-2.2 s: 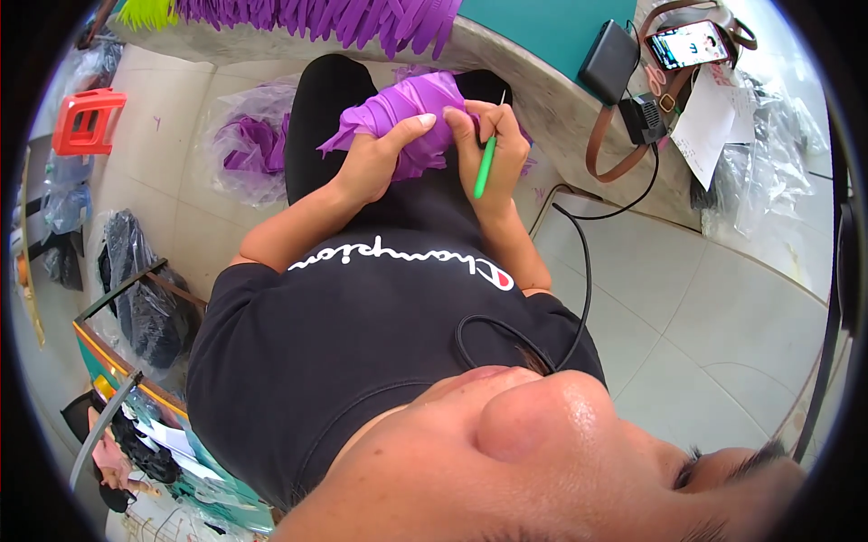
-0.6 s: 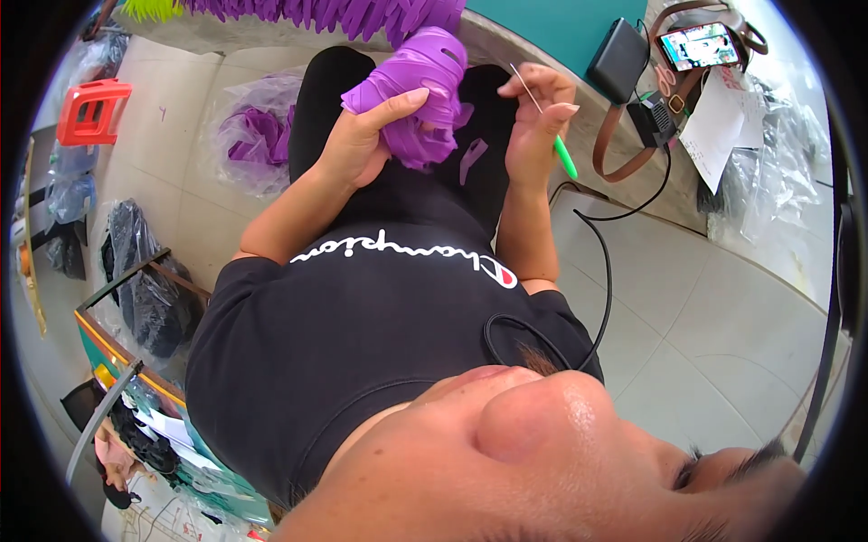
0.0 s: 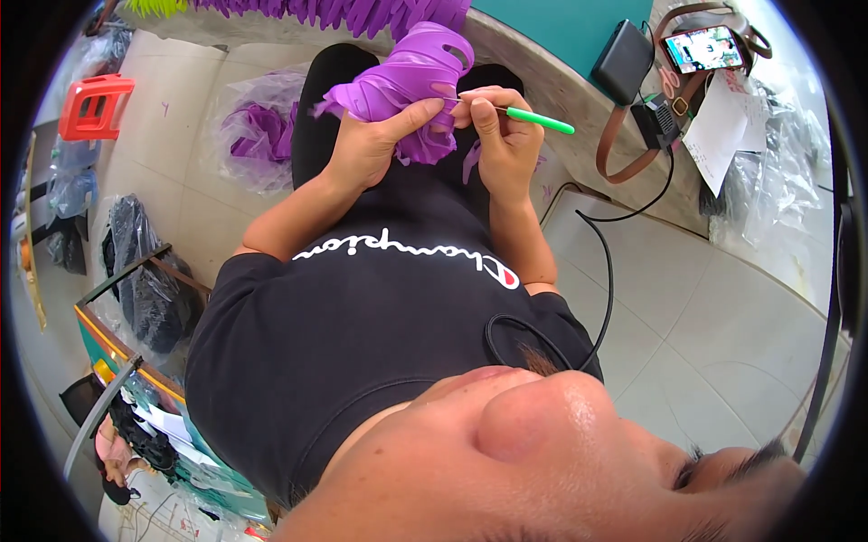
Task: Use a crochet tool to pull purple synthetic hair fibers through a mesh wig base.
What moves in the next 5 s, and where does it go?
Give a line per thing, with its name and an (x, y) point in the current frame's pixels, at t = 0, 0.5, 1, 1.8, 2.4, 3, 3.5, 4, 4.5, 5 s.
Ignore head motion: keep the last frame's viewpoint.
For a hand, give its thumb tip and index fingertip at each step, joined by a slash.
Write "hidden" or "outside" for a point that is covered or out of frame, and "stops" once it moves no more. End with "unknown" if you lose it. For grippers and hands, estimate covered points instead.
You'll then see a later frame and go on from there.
purple slitted fabric bundle: (404, 85) (406, 85) (403, 86) (410, 86) (390, 69) (357, 64) (365, 67) (396, 75) (430, 116) (426, 124)
green-handled crochet tool: (532, 118) (531, 114) (532, 121) (508, 131) (554, 156) (526, 157) (461, 158) (618, 140) (537, 90) (539, 158)
left hand: (435, 100)/(437, 85) (435, 100)/(436, 86) (436, 104)/(436, 85) (444, 102)/(447, 88) (397, 78)/(397, 55) (360, 74)/(363, 44) (355, 76)/(385, 23) (352, 77)/(387, 32) (449, 143)/(449, 125) (446, 136)/(438, 127)
right hand: (479, 101)/(467, 95) (482, 99)/(467, 95) (484, 87)/(480, 82) (450, 96)/(480, 107) (506, 120)/(534, 135) (498, 129)/(517, 142) (419, 140)/(460, 131) (598, 79)/(609, 103) (472, 42)/(502, 59) (505, 117)/(520, 131)

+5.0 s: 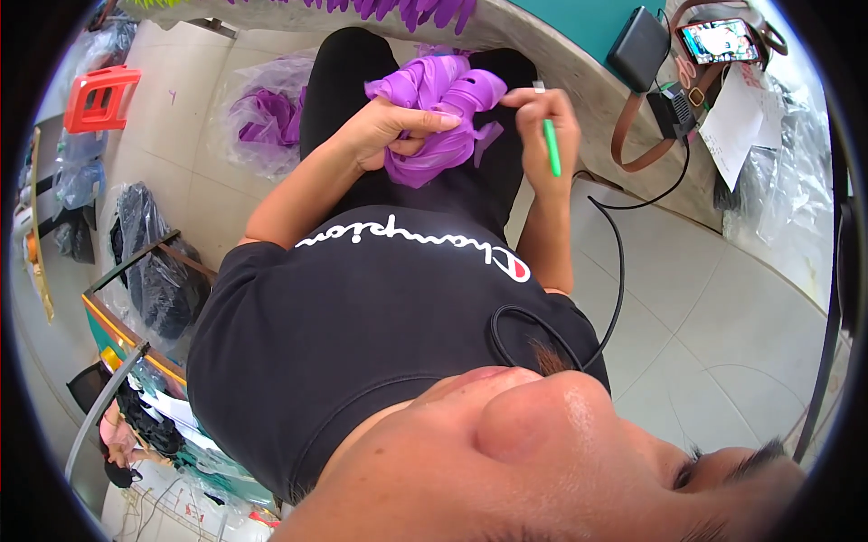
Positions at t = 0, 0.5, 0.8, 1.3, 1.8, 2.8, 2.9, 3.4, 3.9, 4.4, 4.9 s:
purple slitted fabric bundle: (434, 108) (426, 102) (423, 102) (419, 94) (404, 77) (410, 65) (400, 58) (405, 72) (413, 56) (414, 57) (346, 62)
green-handled crochet tool: (551, 144) (527, 143) (517, 144) (517, 149) (552, 163) (464, 133) (479, 127) (537, 132) (572, 129) (646, 137) (533, 127)
left hand: (455, 120)/(446, 111) (449, 124)/(448, 108) (459, 116)/(454, 99) (451, 113)/(445, 101) (363, 40)/(363, 26) (419, 92)/(425, 67) (392, 82)/(410, 56) (432, 89)/(431, 60) (475, 111)/(471, 93) (434, 86)/(433, 54) (266, 51)/(329, 8)
right hand: (516, 101)/(531, 116) (476, 111)/(511, 117) (471, 108)/(506, 120) (467, 109)/(503, 124) (504, 123)/(539, 139) (434, 86)/(466, 99) (447, 76)/(478, 98) (497, 76)/(527, 99) (533, 48)/(564, 85) (626, 70)/(656, 103) (506, 93)/(532, 112)

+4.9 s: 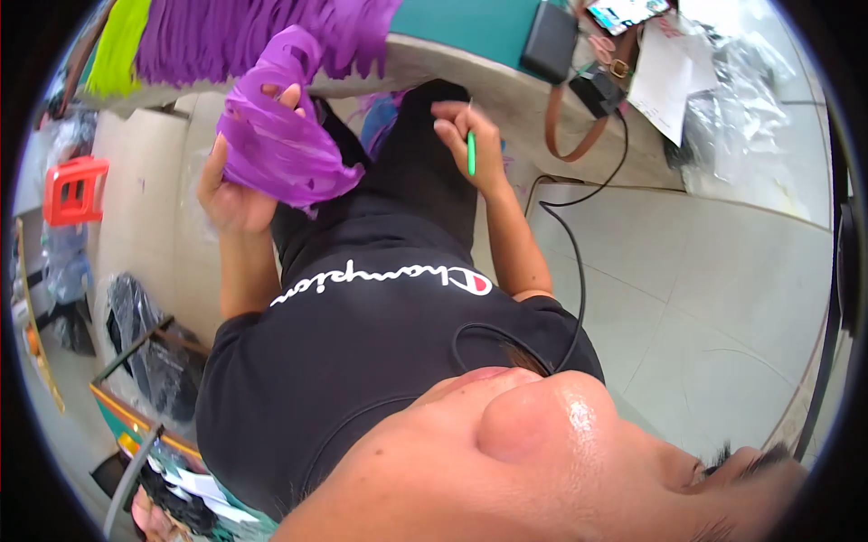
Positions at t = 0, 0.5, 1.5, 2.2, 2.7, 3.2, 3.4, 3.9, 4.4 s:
purple slitted fabric bundle: (282, 133) (317, 135) (334, 127) (370, 141) (352, 127) (339, 125) stops
green-handled crochet tool: (471, 149) (618, 30) (526, 118) (507, 138) (459, 138) (453, 138) (487, 141) (446, 153) (450, 162)
left hand: (212, 137)/(259, 86) (286, 175)/(301, 117) (309, 161)/(341, 88) (347, 132)/(378, 123) (361, 134)/(363, 106) (355, 138)/(349, 104) (356, 128)/(348, 91) (367, 138)/(358, 98) (364, 135)/(352, 95)
right hand: (438, 125)/(466, 136) (618, 13)/(631, 14) (503, 71)/(488, 53) (489, 92)/(488, 80) (414, 133)/(407, 125) (410, 123)/(411, 119) (446, 115)/(427, 124) (387, 130)/(423, 136) (391, 136)/(428, 144)

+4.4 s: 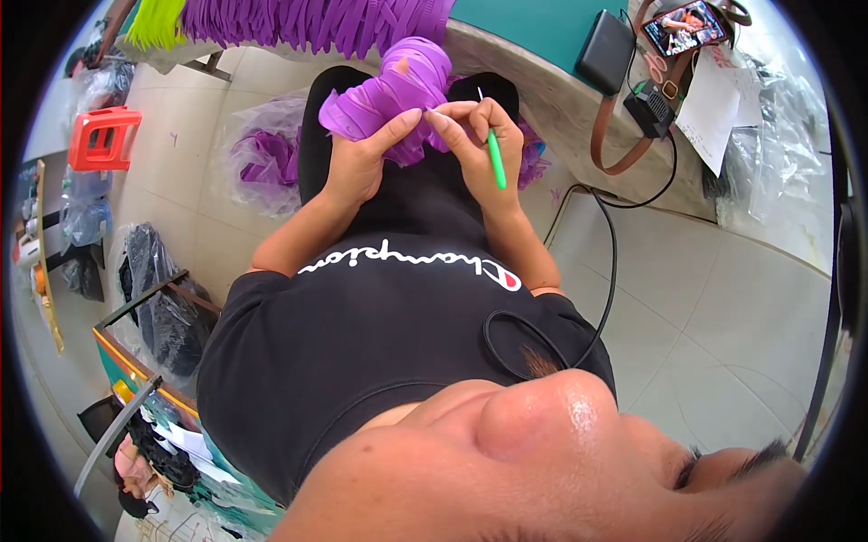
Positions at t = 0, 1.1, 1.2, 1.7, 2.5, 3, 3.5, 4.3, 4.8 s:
purple slitted fabric bundle: (393, 98) (387, 102) (387, 102) (374, 102) (392, 99) (402, 101) (417, 102) (398, 105) (414, 106)
green-handled crochet tool: (495, 154) (469, 180) (469, 179) (506, 143) (486, 150) (501, 153) (535, 141) (498, 142) (517, 143)
left hand: (414, 115)/(405, 75) (413, 107)/(393, 57) (413, 107)/(394, 56) (408, 106)/(383, 54) (419, 115)/(390, 57) (424, 122)/(405, 65) (435, 125)/(429, 103) (424, 113)/(414, 70) (436, 124)/(421, 66)
right hand: (440, 120)/(475, 134) (425, 137)/(436, 132) (425, 138)/(436, 132) (456, 125)/(451, 132) (433, 118)/(467, 131) (438, 125)/(478, 135) (497, 103)/(511, 116) (447, 113)/(475, 126) (467, 102)/(491, 118)

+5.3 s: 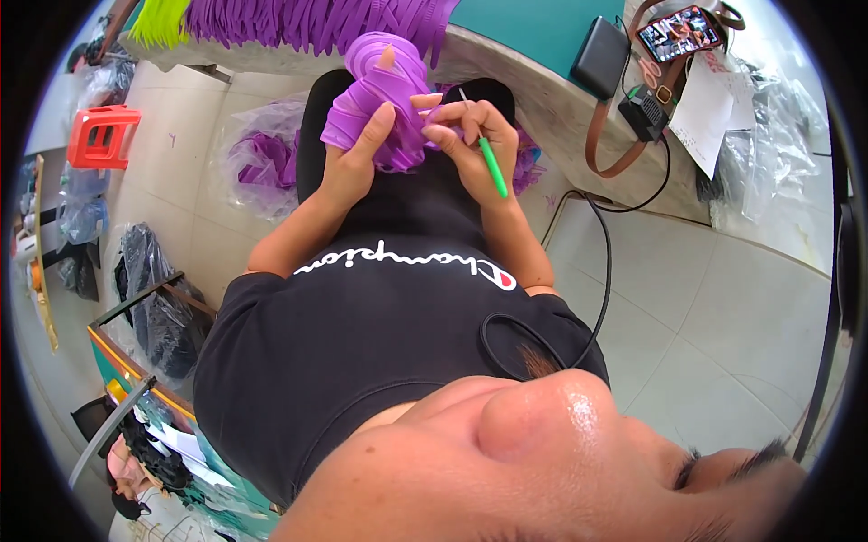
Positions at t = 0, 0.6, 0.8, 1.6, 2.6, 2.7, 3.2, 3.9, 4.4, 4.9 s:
purple slitted fabric bundle: (380, 102) (289, 84) (262, 105) (380, 120) (402, 113) (398, 112) (396, 119) stops
green-handled crochet tool: (490, 163) (624, 192) (662, 205) (505, 136) (532, 147) (534, 140) (512, 144) (676, 93) (642, 54) (653, 57)
long purple fabric strip: hidden (574, 100) (674, 170) hidden hidden hidden hidden (443, 124) stops
left hand: (394, 110)/(385, 55) (184, 94)/(181, 72) (177, 98)/(173, 77) (385, 94)/(398, 70) (403, 135)/(399, 110) (401, 126)/(398, 97) (404, 134)/(421, 89) (404, 126)/(412, 109) (413, 127)/(415, 121) (408, 120)/(407, 114)
right hand: (429, 130)/(466, 136) (698, 175)/(695, 174) (670, 157)/(673, 162) (447, 108)/(477, 120) (463, 132)/(504, 134) (468, 126)/(506, 130) (454, 119)/(488, 129) (680, 66)/(676, 49) (640, 62)/(653, 65) (653, 68)/(666, 68)

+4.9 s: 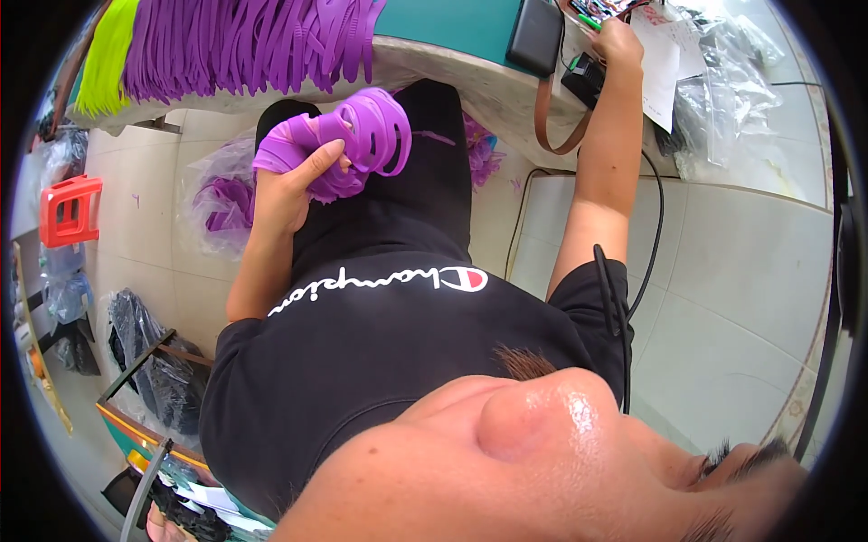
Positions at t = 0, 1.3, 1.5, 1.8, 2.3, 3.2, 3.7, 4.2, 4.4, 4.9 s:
purple slitted fabric bundle: (336, 144) (319, 155) (323, 147) (334, 177) (350, 183) (350, 188) (351, 187) (340, 175) (308, 146) (280, 146)
green-handled crochet tool: (589, 22) (432, 109) (423, 105) (440, 134) (448, 164) (447, 168) (443, 173) (507, 28) outside (480, 26)
small pink-handled scissors: hidden (411, 112) (402, 119) (423, 126) (415, 162) (415, 167) (412, 170) (496, 36) (536, 2) outside
left hand: (341, 145)/(340, 139) (352, 148)/(351, 136) (351, 165)/(347, 151) (360, 189)/(358, 184) (372, 205)/(365, 201) (374, 213)/(365, 208) (376, 214)/(367, 208) (358, 185)/(365, 185) (317, 153)/(332, 145) (268, 133)/(284, 110)
right hand: (590, 34)/(604, 30) (375, 130)/(383, 116) (372, 137)/(379, 126) (417, 136)/(411, 107) (454, 140)/(424, 127) (451, 144)/(425, 132) (452, 153)/(422, 136) (472, 25)/(510, 21) outside/(556, 9) outside

